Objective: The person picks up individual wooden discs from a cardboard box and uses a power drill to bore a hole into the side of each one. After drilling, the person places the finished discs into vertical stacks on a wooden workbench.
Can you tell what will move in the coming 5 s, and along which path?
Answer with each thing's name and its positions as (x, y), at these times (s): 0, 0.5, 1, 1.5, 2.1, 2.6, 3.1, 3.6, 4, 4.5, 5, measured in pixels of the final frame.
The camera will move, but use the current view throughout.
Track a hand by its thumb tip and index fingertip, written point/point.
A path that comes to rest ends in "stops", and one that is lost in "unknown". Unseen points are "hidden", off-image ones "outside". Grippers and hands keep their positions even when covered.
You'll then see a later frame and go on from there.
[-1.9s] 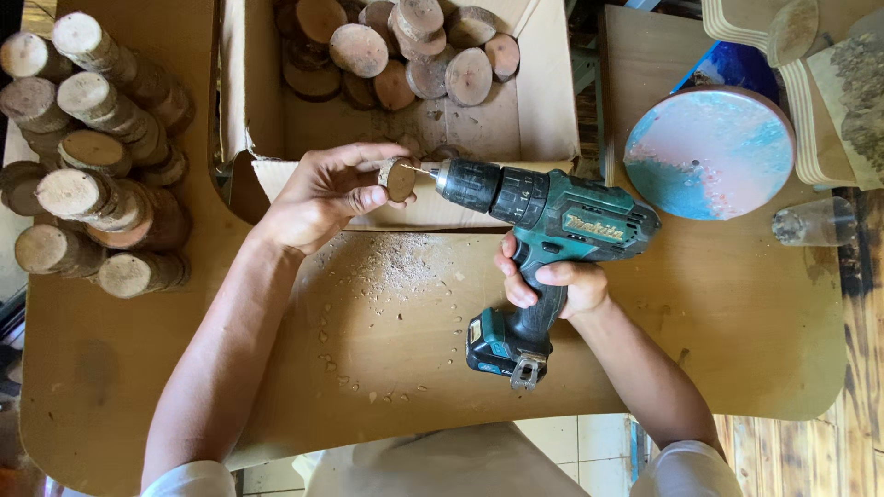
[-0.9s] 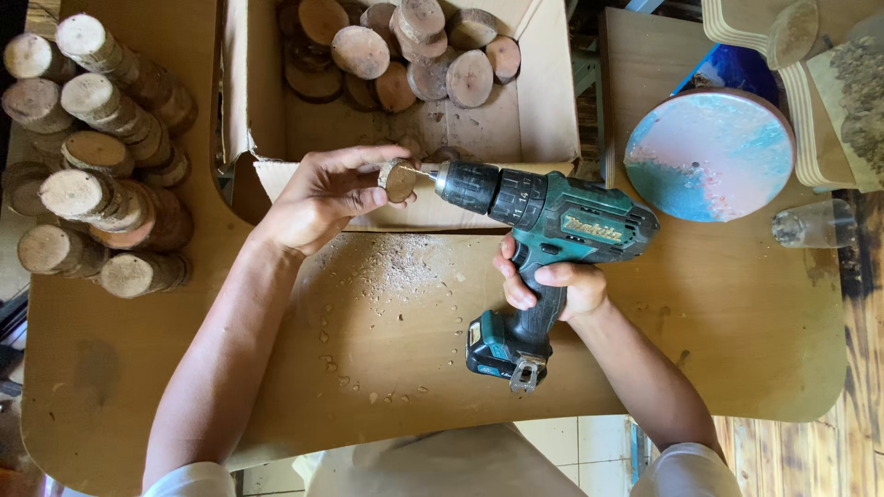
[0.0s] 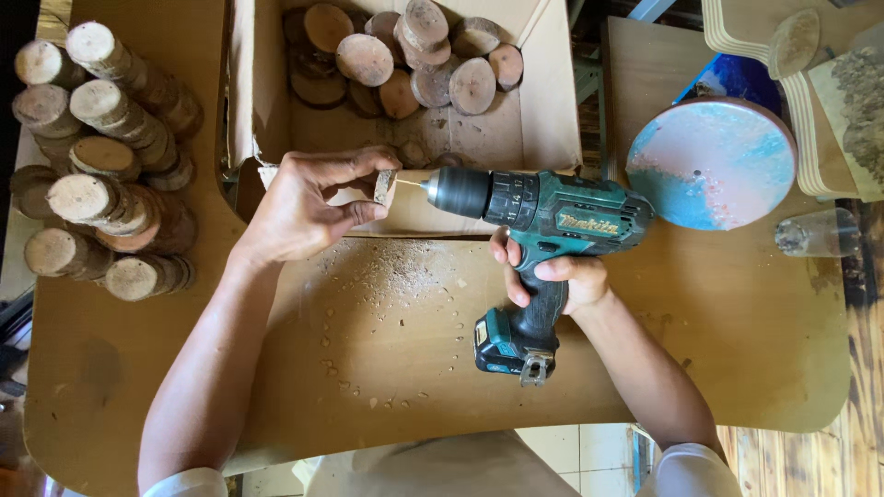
teal Makita cordless drill: (555, 225) (550, 219) (546, 219) (543, 224) (546, 228) (549, 227) (545, 226) (549, 227) (559, 229) (573, 236) (561, 244)
small wooden disc with bark edge: (385, 188) (389, 189) (394, 197) (403, 196) (396, 195) (391, 193) (404, 198) (390, 191) (397, 200) (350, 172) (362, 215)
left hand: (383, 214)/(395, 165) (395, 213)/(399, 165) (395, 216)/(405, 172) (404, 223)/(414, 172) (397, 219)/(405, 171) (391, 219)/(400, 167) (408, 228)/(414, 175) (390, 219)/(399, 168) (394, 228)/(403, 179) (348, 205)/(358, 149) (337, 240)/(381, 173)
right hand: (544, 277)/(515, 262) (539, 271)/(512, 258) (537, 271)/(508, 259) (535, 277)/(506, 264) (539, 280)/(508, 264) (540, 281)/(510, 265) (536, 278)/(507, 265) (541, 279)/(510, 264) (557, 281)/(511, 260) (569, 288)/(530, 270) (562, 295)/(520, 276)

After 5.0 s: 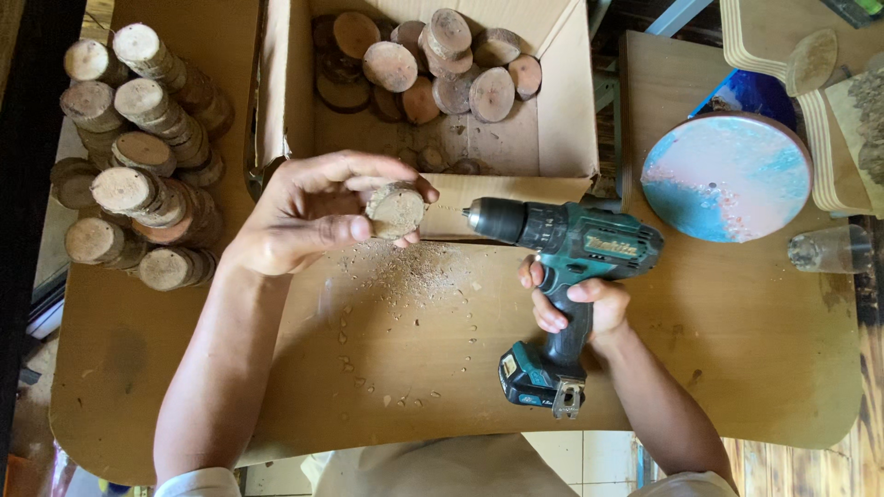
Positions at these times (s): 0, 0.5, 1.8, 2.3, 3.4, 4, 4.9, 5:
teal Makita cordless drill: (577, 248) (547, 244) (543, 245) stops
small wooden disc with bark edge: (395, 211) (271, 298) hidden hidden hidden hidden hidden hidden
handful of small dark wooden discs: (439, 162) (439, 162) (439, 162) (439, 162) (493, 159) (468, 131) stops
left hand: (372, 234)/(415, 172) (295, 321)/(275, 272) (328, 190)/(321, 161) (439, 190)/(413, 174) (497, 171)/(507, 167) (468, 153)/(479, 138) (489, 106)/(506, 64) (494, 106)/(513, 61)
right hand: (578, 299)/(536, 279) (554, 286)/(515, 274) (554, 289)/(513, 284) (556, 293)/(511, 284) (554, 294)/(505, 281) (552, 289)/(506, 282) stops

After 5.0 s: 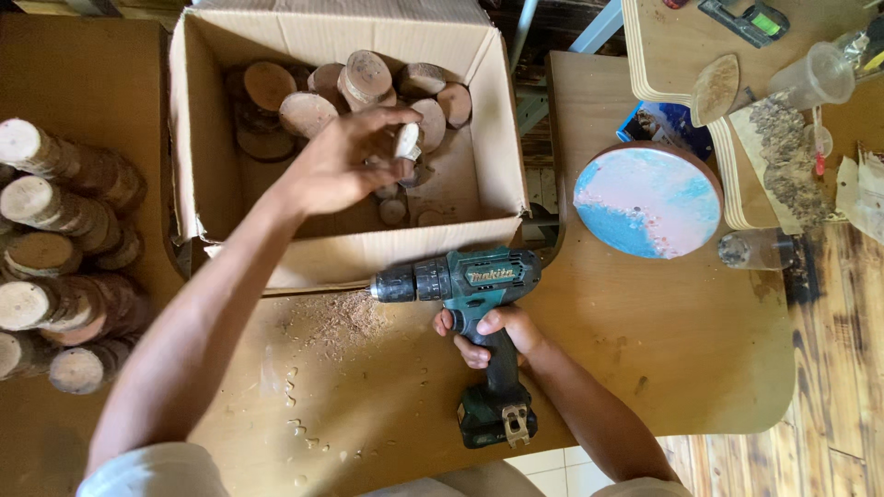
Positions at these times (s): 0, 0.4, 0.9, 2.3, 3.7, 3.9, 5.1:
teal Makita cordless drill: (472, 287) (478, 288) (480, 291) (523, 309) (519, 322) stops
small grayish wooden disc: (407, 142) (386, 254) (345, 233) (354, 259) (347, 266) (348, 265) (344, 275)
left hand: (400, 172)/(417, 123) (361, 273)/(416, 221) (314, 229)/(363, 201) (338, 275)/(368, 234) (346, 289)/(361, 236) (346, 288)/(359, 236) (344, 303)/(359, 255)
right hand: (488, 329)/(445, 324) (488, 331)/(445, 321) (492, 334)/(450, 320) (512, 363)/(472, 329) (502, 371)/(466, 340) (507, 367)/(471, 336) (510, 367)/(475, 346)

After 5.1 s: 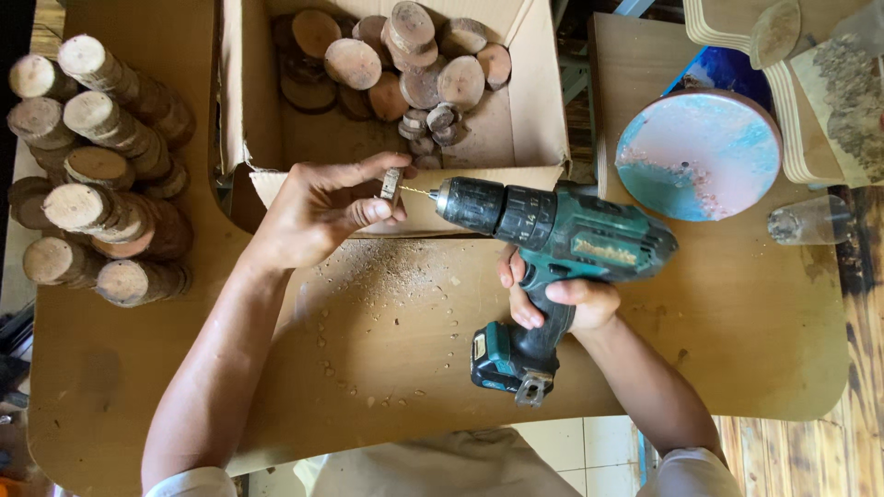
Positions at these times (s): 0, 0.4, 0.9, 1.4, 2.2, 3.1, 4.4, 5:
teal Makita cordless drill: (564, 247) (558, 227) (552, 222) (548, 220) (543, 232) (550, 231) (553, 228) (502, 238)
small grayish wooden disc: (391, 185) (390, 186) (392, 194) (393, 196) (405, 206) (402, 199) (336, 197) outside
left hand: (389, 214)/(407, 166) (394, 214)/(400, 170) (396, 217)/(402, 172) (398, 223)/(403, 177) (408, 237)/(416, 185) (399, 228)/(413, 183) (296, 206)/(355, 159) outside
right hand: (553, 297)/(516, 277) (555, 274)/(520, 265) (555, 266)/(520, 263) (552, 264)/(518, 263) (546, 277)/(510, 273) (550, 274)/(515, 273) (560, 270)/(522, 269) (519, 279)/(488, 283)

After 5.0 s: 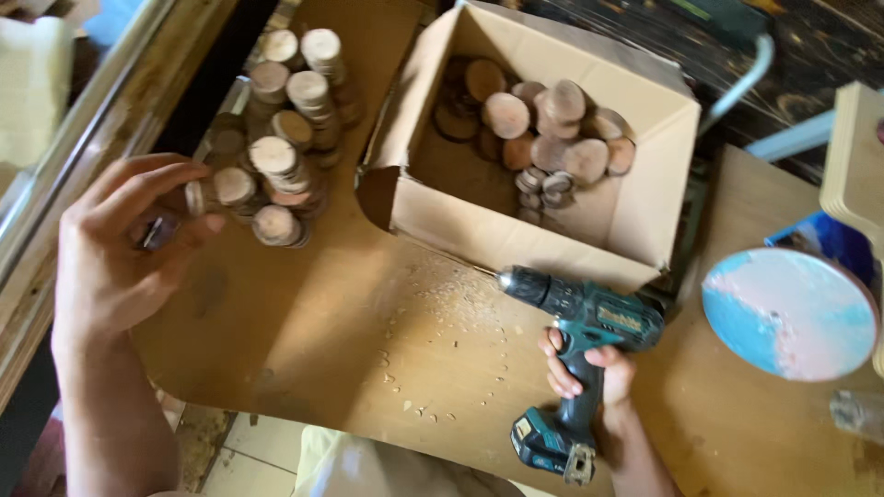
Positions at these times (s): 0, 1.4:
left hand: (224, 217)/(205, 171) (519, 204)/(525, 178)
right hand: (594, 358)/(559, 348) (591, 357)/(536, 333)

